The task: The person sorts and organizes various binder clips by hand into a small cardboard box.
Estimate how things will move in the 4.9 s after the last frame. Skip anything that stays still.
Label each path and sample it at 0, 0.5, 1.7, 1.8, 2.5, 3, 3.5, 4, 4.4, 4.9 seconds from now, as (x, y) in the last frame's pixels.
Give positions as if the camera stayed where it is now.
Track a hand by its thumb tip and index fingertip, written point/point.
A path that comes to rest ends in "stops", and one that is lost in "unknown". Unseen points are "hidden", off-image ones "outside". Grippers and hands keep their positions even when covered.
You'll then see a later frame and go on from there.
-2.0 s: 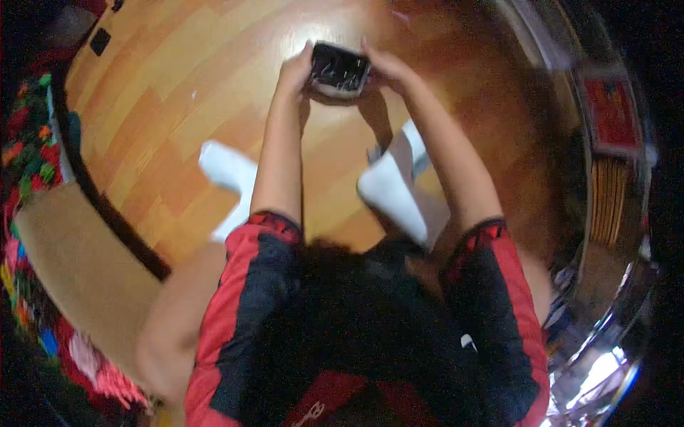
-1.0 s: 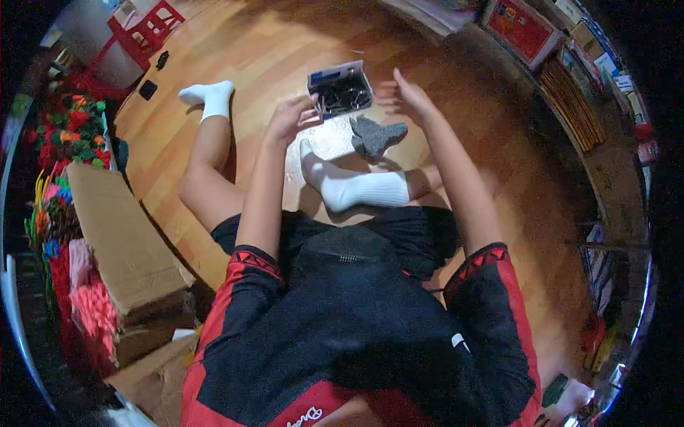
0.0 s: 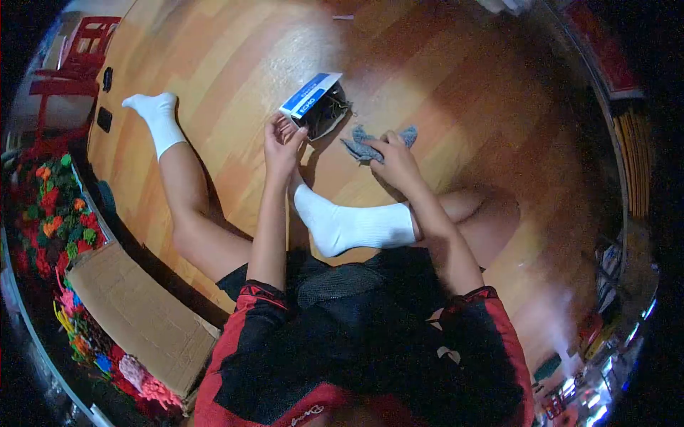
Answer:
small blue and white cardboard box: (316, 106) (343, 125) (328, 188) (326, 193) (324, 199) (255, 137) (224, 131) (222, 152) (270, 188) (295, 213)
grey cloth: (374, 145) (408, 123) (374, 183) (348, 207) (346, 207) (403, 173) (395, 165) (403, 160) (395, 177) (339, 223)
bunch of black binder clips: (325, 112) hidden (349, 131) stops
left hand: (305, 131)/(285, 116) (313, 150)/(303, 129) (332, 222)/(312, 190) (327, 221)/(307, 190) (310, 223)/(301, 189) (254, 160)/(261, 140) (226, 154)/(229, 132) (207, 186)/(192, 167) (241, 214)/(248, 192) (267, 222)/(274, 213)
right hand: (374, 164)/(368, 142) (405, 118)/(408, 115) (338, 201)/(339, 193) (338, 205)/(336, 189) (348, 210)/(339, 200) (404, 179)/(408, 161) (398, 172)/(402, 155) (405, 162)/(418, 141) (395, 183)/(399, 165) (339, 220)/(328, 195)

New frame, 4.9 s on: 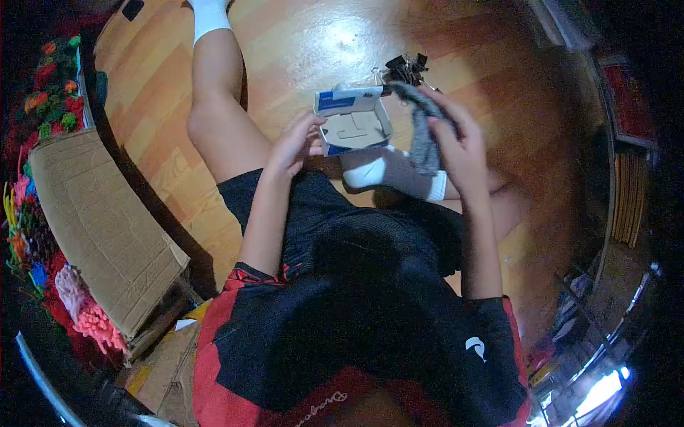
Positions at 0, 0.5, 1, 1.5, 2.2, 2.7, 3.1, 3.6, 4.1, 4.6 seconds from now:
small blue and white cardboard box: (354, 120) (355, 125) (363, 127) (356, 129) (361, 128) (361, 128) (366, 127) (368, 123) (322, 56) (328, 53)
grey cloth: (424, 128) (390, 151) (351, 149) (356, 144) (352, 148) (373, 140) (363, 146) (378, 154) (504, 136) (505, 132)
left hand: (322, 118)/(327, 115) (332, 112)/(335, 118) (338, 112)/(343, 120) (332, 115)/(337, 118) (341, 114)/(345, 114) (339, 114)/(339, 108) (348, 118)/(345, 105) (345, 114)/(343, 103) (295, 51)/(287, 56) (402, 70)/(385, 59)
right hand: (436, 120)/(431, 95) (351, 141)/(354, 136) (355, 141)/(352, 136) (360, 144)/(355, 135) (355, 141)/(348, 129) (378, 142)/(382, 137) (372, 144)/(374, 141) (386, 141)/(383, 132) (510, 132)/(514, 131) (517, 126)/(512, 123)

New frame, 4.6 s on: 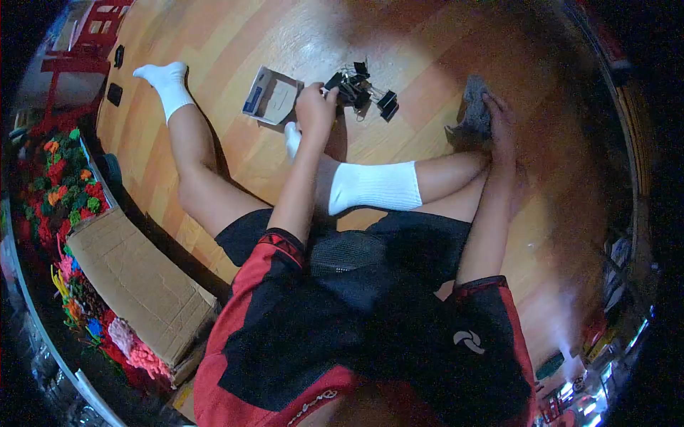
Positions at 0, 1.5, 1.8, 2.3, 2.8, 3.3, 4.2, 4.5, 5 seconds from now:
grey cloth: (474, 107) (316, 183) (306, 192) (318, 181) (339, 153) (357, 155) (329, 177) (344, 182) (338, 185)
black binder clip: (333, 82) hidden hidden (329, 170) (335, 149) (351, 157) (341, 168) (350, 171) (335, 166)
left hand: (336, 89)/(319, 84) (303, 187)/(305, 161) (306, 178)/(313, 180) (315, 180)/(322, 193) (311, 175)/(322, 187) (322, 176)/(328, 186) (323, 176)/(333, 188) (338, 181)/(344, 193) (344, 183)/(353, 198)
right hand: (484, 96)/(482, 93) (323, 169)/(325, 153) (317, 168)/(316, 155) (329, 159)/(326, 138) (362, 126)/(354, 109) (385, 116)/(362, 115) (331, 154)/(348, 126) (346, 146)/(370, 127) (347, 187)/(346, 130)

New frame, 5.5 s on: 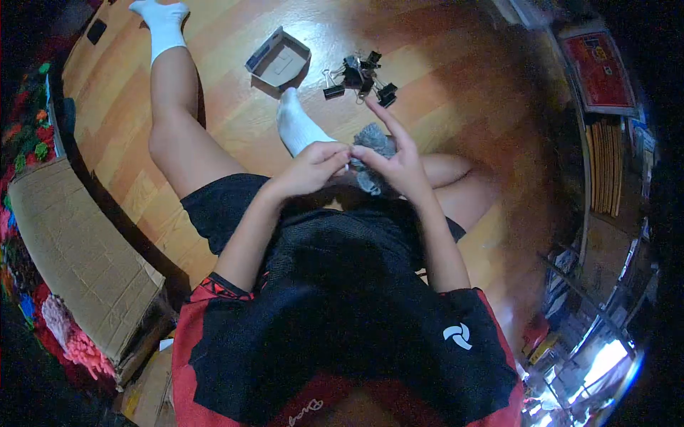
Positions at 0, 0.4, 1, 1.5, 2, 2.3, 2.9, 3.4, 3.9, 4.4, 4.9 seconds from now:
grey cloth: (372, 155) (386, 137) (368, 133) stops
black binder clip: (337, 125) (327, 117) (356, 140) (335, 121) (354, 124) (356, 117) (334, 123) (331, 126) (347, 125) (349, 130) (341, 159)
left hand: (352, 151)/(352, 170) (319, 134)/(332, 144) (351, 153)/(353, 167) (329, 143)/(335, 145) (338, 153)/(354, 141) (345, 158)/(353, 137) (339, 168)/(341, 145) (351, 169)/(347, 147) (335, 161)/(345, 150) (314, 131)/(331, 131) (331, 133)/(325, 127)
right hand: (359, 149)/(370, 105) (401, 115)/(396, 96) (364, 129)/(369, 103) (367, 137)/(373, 106) (361, 129)/(355, 109) (368, 136)/(370, 106) (352, 171)/(350, 144) (359, 166)/(359, 143) (391, 145)/(382, 135) (405, 133)/(383, 131) (359, 155)/(343, 135)

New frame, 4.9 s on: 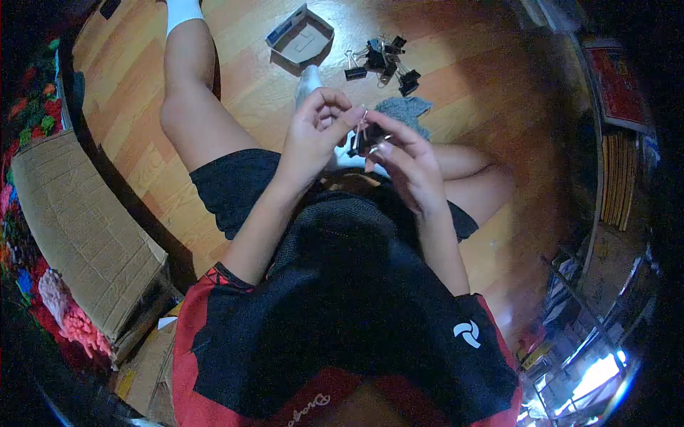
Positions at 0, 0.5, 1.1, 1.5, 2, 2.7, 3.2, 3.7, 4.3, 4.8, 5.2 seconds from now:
black binder clip: (366, 139) (365, 122) (400, 150) (424, 147) (426, 147) (431, 145) (420, 143) (409, 153) (421, 158) (427, 153) (426, 151)
left hand: (358, 111)/(350, 105) (364, 135)/(359, 119) (396, 165)/(395, 141) (402, 180)/(402, 156) (403, 177)/(405, 152) (403, 178)/(407, 152) (397, 171)/(396, 151) (391, 170)/(391, 156) (400, 180)/(399, 157) (402, 191)/(411, 161) (402, 192)/(411, 159)
right hand: (385, 136)/(369, 115) (418, 111)/(390, 109) (470, 119)/(410, 143) (482, 113)/(424, 137) (487, 115)/(431, 135) (488, 119)/(435, 134) (485, 121)/(422, 128) (484, 118)/(427, 119) (510, 119)/(463, 138) (511, 118)/(467, 139) (505, 116)/(466, 138)

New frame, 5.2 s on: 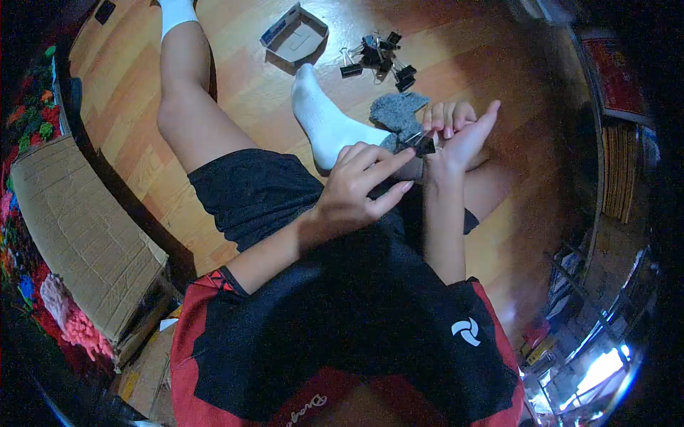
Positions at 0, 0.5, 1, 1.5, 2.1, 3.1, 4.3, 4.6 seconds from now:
black binder clip: (423, 144) (422, 144) (421, 144) (420, 142) (420, 144) (425, 141) (286, 3) (279, 13)
left hand: (400, 187)/(408, 153) (397, 182)/(407, 153) (394, 176)/(405, 152) (393, 172)/(404, 150) (395, 173)/(404, 151) (394, 164)/(393, 137) (277, 42)/(269, 35) (263, 41)/(265, 39)
right hand: (503, 107)/(463, 130) (498, 106)/(461, 131) (494, 104)/(459, 131) (496, 108)/(459, 131) (497, 108)/(461, 132) (488, 104)/(452, 131) (295, 4)/outside (292, 9)/(290, 6)

